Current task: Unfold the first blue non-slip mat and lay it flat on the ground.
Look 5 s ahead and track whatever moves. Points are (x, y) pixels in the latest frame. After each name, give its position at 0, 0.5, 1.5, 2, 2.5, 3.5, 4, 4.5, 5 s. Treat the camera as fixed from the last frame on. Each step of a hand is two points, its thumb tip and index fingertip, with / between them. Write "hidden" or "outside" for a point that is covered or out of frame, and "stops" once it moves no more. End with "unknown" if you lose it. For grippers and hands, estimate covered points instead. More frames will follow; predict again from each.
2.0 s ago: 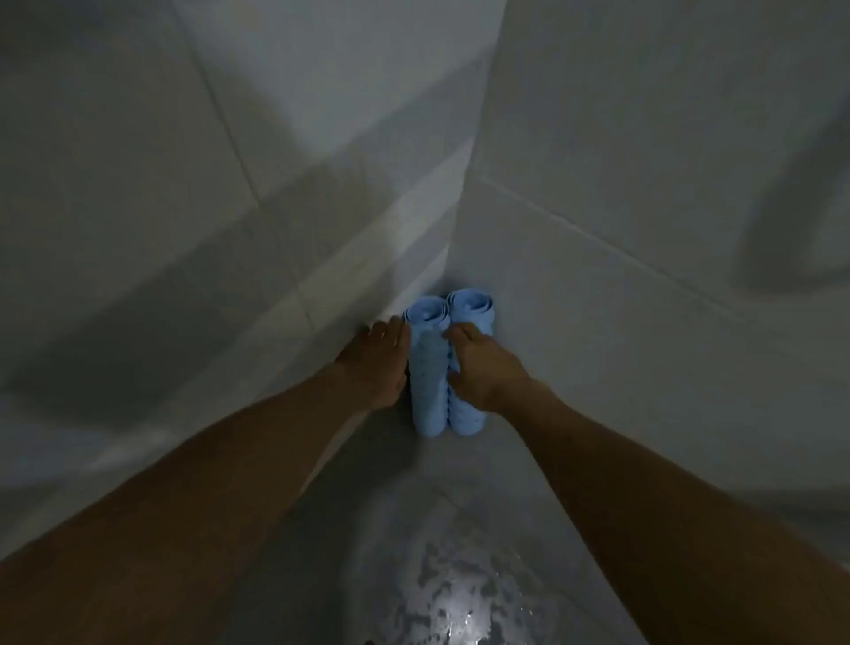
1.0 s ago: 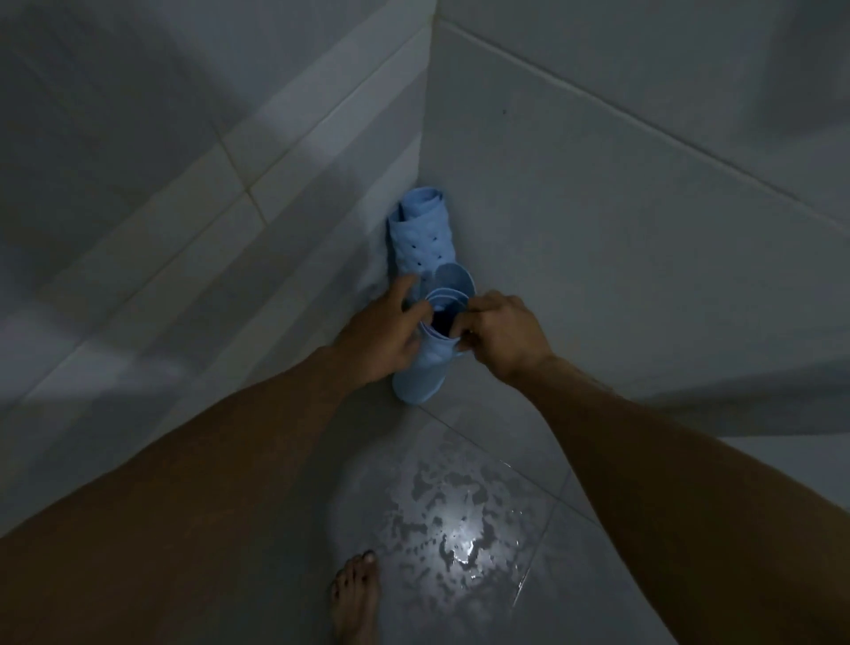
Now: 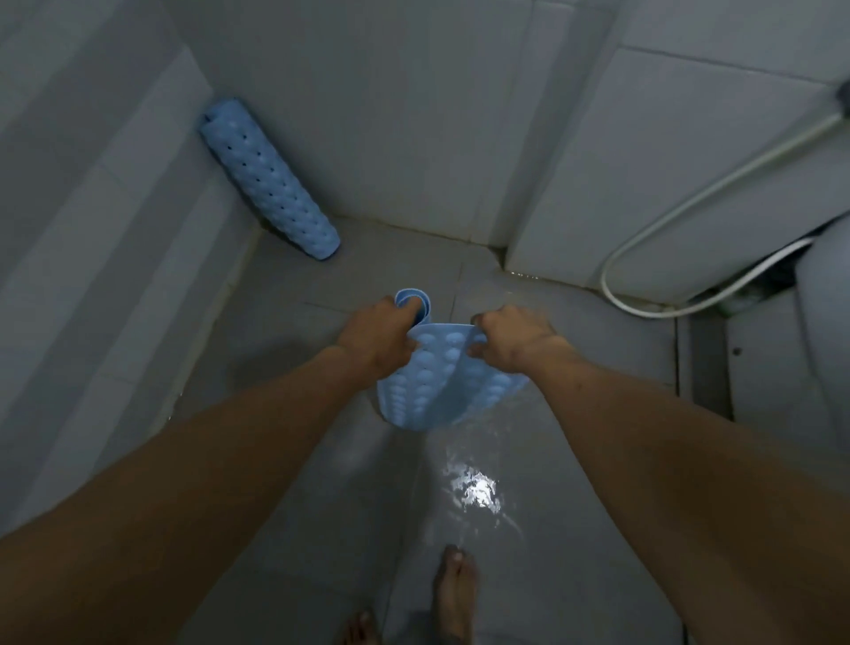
blue non-slip bath mat: (438, 372) (446, 387) (452, 389) (467, 408) (441, 458) (420, 434) (434, 426) (445, 411) (453, 414)
left hand: (413, 335)/(409, 315) (442, 337)/(431, 297) (374, 369)/(367, 341) (378, 349)/(356, 340) (376, 383)/(355, 382) (405, 391)/(400, 364) (424, 383)/(420, 357) (430, 368)/(426, 343) (434, 372)/(413, 349)
right hand: (471, 343)/(476, 328) (485, 345)/(495, 329) (518, 334)/(532, 320) (552, 370)/(585, 346) (527, 410)/(555, 385) (468, 407)/(485, 387) (484, 402)/(502, 383) (490, 386)/(507, 367) (490, 386)/(507, 366)

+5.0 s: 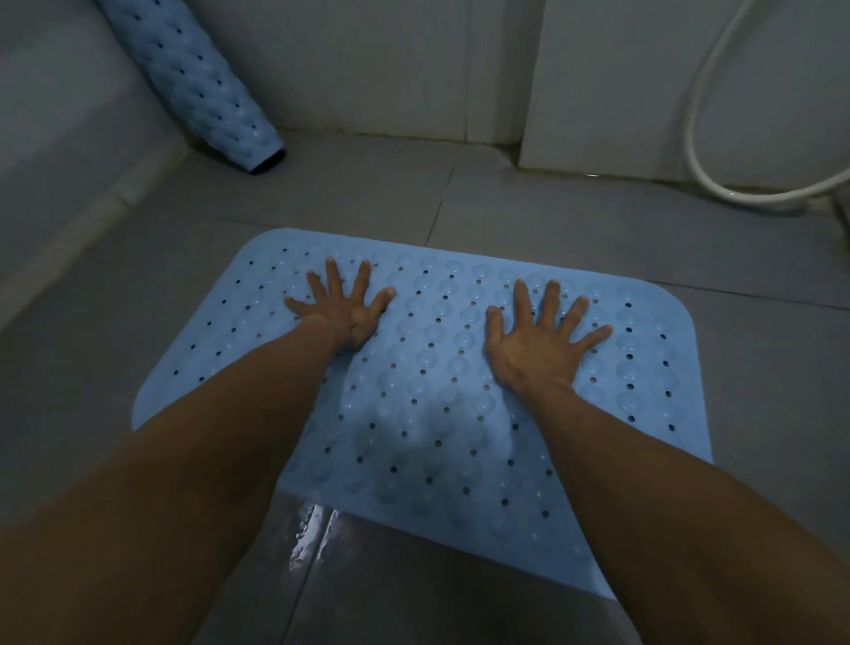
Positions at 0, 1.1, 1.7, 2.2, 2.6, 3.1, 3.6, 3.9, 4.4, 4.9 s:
blue non-slip bath mat: (432, 372) (415, 366) (397, 350) (393, 334) (401, 341) (417, 366) (425, 362) (413, 366) (432, 363) (436, 360)
left hand: (394, 291)/(364, 263) (309, 277)/(308, 249) (312, 284)/(323, 257) (313, 286)/(323, 256) (313, 288)/(323, 259) (313, 284)/(325, 258) (393, 269)/(384, 240) (513, 301)/(494, 267) (520, 314)/(504, 274) (521, 314)/(499, 273)
right hand: (495, 310)/(527, 283) (347, 280)/(377, 252) (351, 278)/(381, 252) (356, 283)/(387, 256) (356, 284)/(387, 257) (355, 284)/(388, 259) (474, 299)/(495, 273) (580, 316)/(605, 289) stops

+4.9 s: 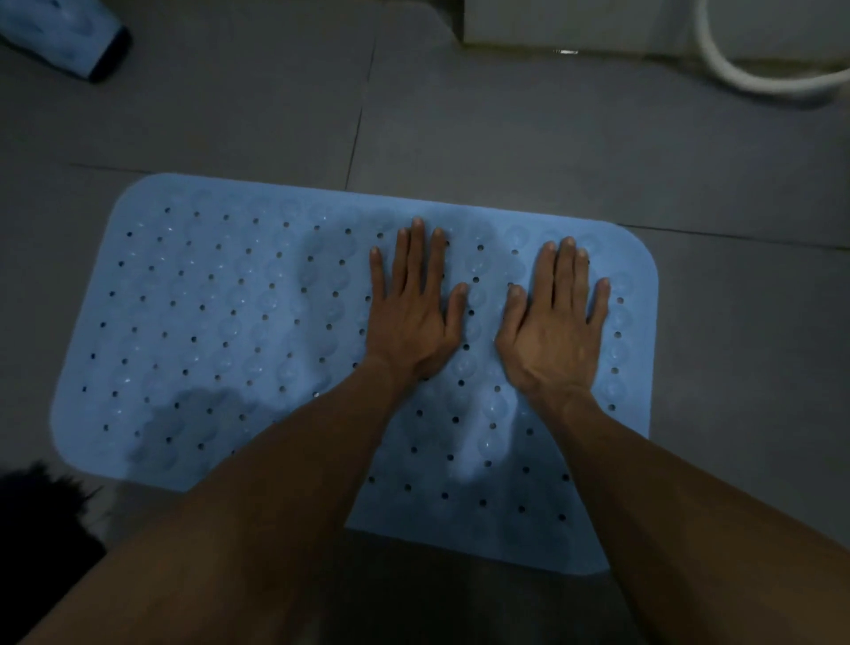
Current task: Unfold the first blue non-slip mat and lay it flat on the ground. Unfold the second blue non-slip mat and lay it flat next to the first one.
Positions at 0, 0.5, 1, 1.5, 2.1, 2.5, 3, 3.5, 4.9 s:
blue non-slip bath mat: (365, 352) (367, 346) (347, 340) (325, 346) (318, 359) (322, 348) (332, 339) (330, 338) (438, 217)
left hand: (458, 287)/(432, 232) (460, 286)/(434, 234) (451, 287)/(431, 243) (309, 333)/(292, 280) (251, 372)/(237, 316) (266, 360)/(244, 308) (274, 357)/(245, 304) (271, 351)/(246, 300) outside
right hand: (522, 288)/(561, 247) (521, 288)/(559, 249) (516, 292)/(555, 248) (413, 346)/(456, 298) (334, 376)/(371, 327) (337, 371)/(377, 327) (341, 370)/(378, 325) (334, 362)/(373, 319) outside

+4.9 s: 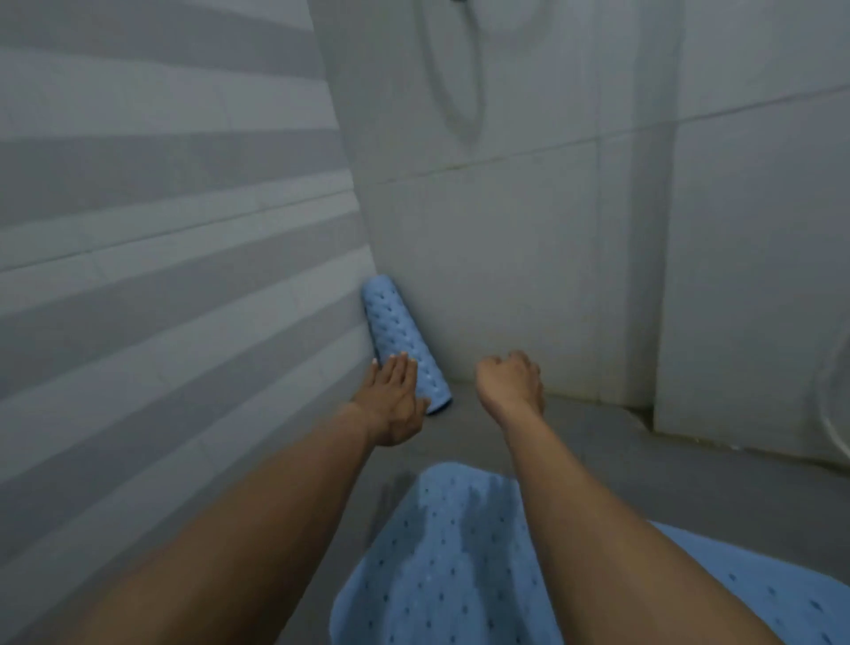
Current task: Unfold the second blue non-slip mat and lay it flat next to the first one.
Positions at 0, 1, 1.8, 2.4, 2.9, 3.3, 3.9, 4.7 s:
blue non-slip bath mat: (401, 339) (380, 341) (380, 345) (383, 349) (409, 338) (442, 402) (438, 429) (440, 514)
left hand: (427, 394)/(411, 357) (370, 308)/(359, 281) (373, 296)/(375, 285) (374, 301)/(373, 297) (412, 264)/(410, 260) (444, 294)/(439, 295) (361, 323)/(349, 322) (380, 359)/(375, 356)
right hand: (493, 359)/(509, 363) (389, 296)/(392, 278) (390, 294)/(379, 278) (399, 313)/(388, 287) (442, 289)/(469, 272) (506, 343)/(536, 322) (614, 393)/(625, 386) (614, 371)/(655, 368)

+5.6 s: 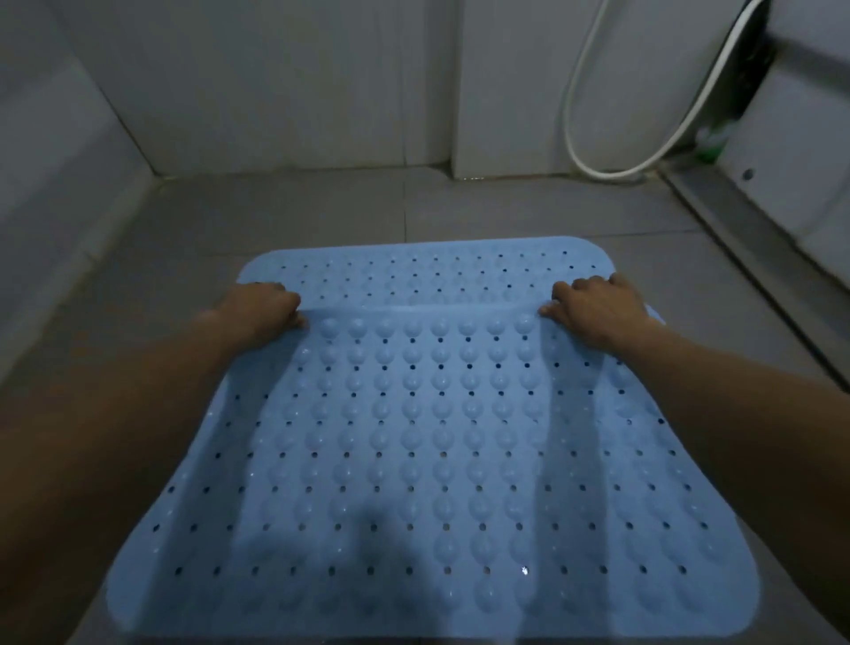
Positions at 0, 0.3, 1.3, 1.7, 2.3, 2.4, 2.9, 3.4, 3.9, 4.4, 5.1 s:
blue non-slip bath mat: (436, 446) (440, 454) (449, 635) (447, 627) (449, 644) outside (453, 635) (464, 639) (457, 638) (432, 644) (415, 615)
left hand: (307, 319)/(281, 312) (377, 367)/(364, 328) (386, 532)/(364, 461) (391, 516)/(368, 454) (392, 534)/(368, 471) (392, 535)/(368, 471) (393, 531)/(368, 468) (345, 527)/(324, 468) (271, 513)/(253, 462) (284, 488)/(255, 436) (287, 487)/(264, 439)
right hand: (547, 304)/(563, 299) (502, 363)/(505, 330) (537, 508)/(543, 453) (517, 488)/(526, 433) (521, 505)/(530, 447) (522, 505)/(530, 447) (523, 501)/(529, 442) (462, 498)/(479, 441) (315, 499)/(338, 446) (329, 491)/(365, 439) (335, 491)/(369, 437)

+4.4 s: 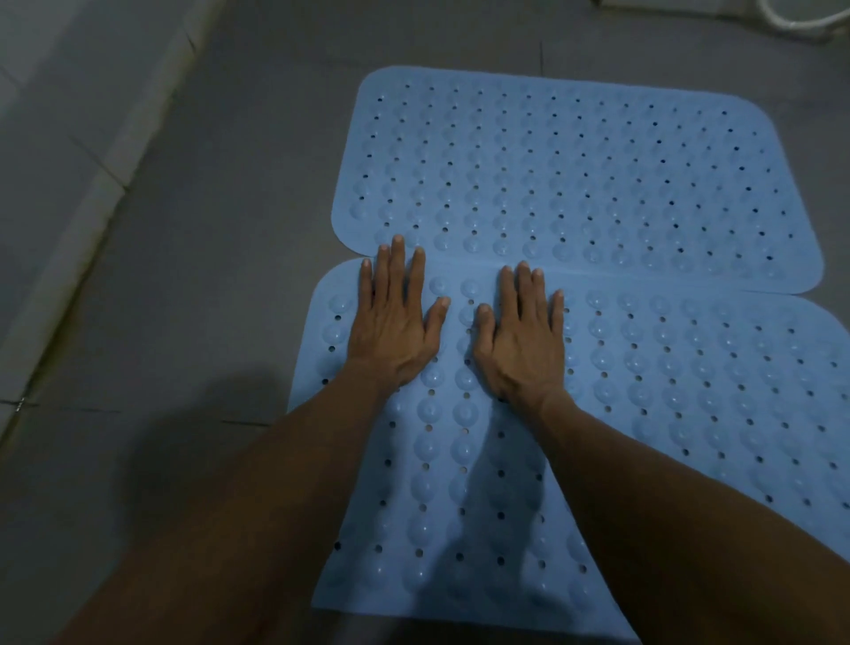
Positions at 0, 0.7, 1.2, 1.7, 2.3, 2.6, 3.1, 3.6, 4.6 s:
blue non-slip bath mat: (578, 432) (580, 404) (569, 398) (578, 409) (603, 434) (576, 432) (608, 430) (625, 417) (584, 424)
left hand: (440, 299)/(411, 248) (439, 300)/(411, 256) (438, 300)/(412, 256) (440, 301)/(412, 259) (464, 296)/(428, 252) (647, 324)/(600, 277) (693, 329)/(655, 285) (683, 327)/(649, 282) (640, 389)/(602, 345)
right hand: (484, 306)/(514, 268) (484, 309)/(515, 267) (484, 307)/(516, 268) (484, 308)/(514, 269) (551, 295)/(554, 261) (705, 326)/(712, 287) (731, 333)/(736, 292) (725, 332)/(734, 292) (713, 329)/(722, 289)

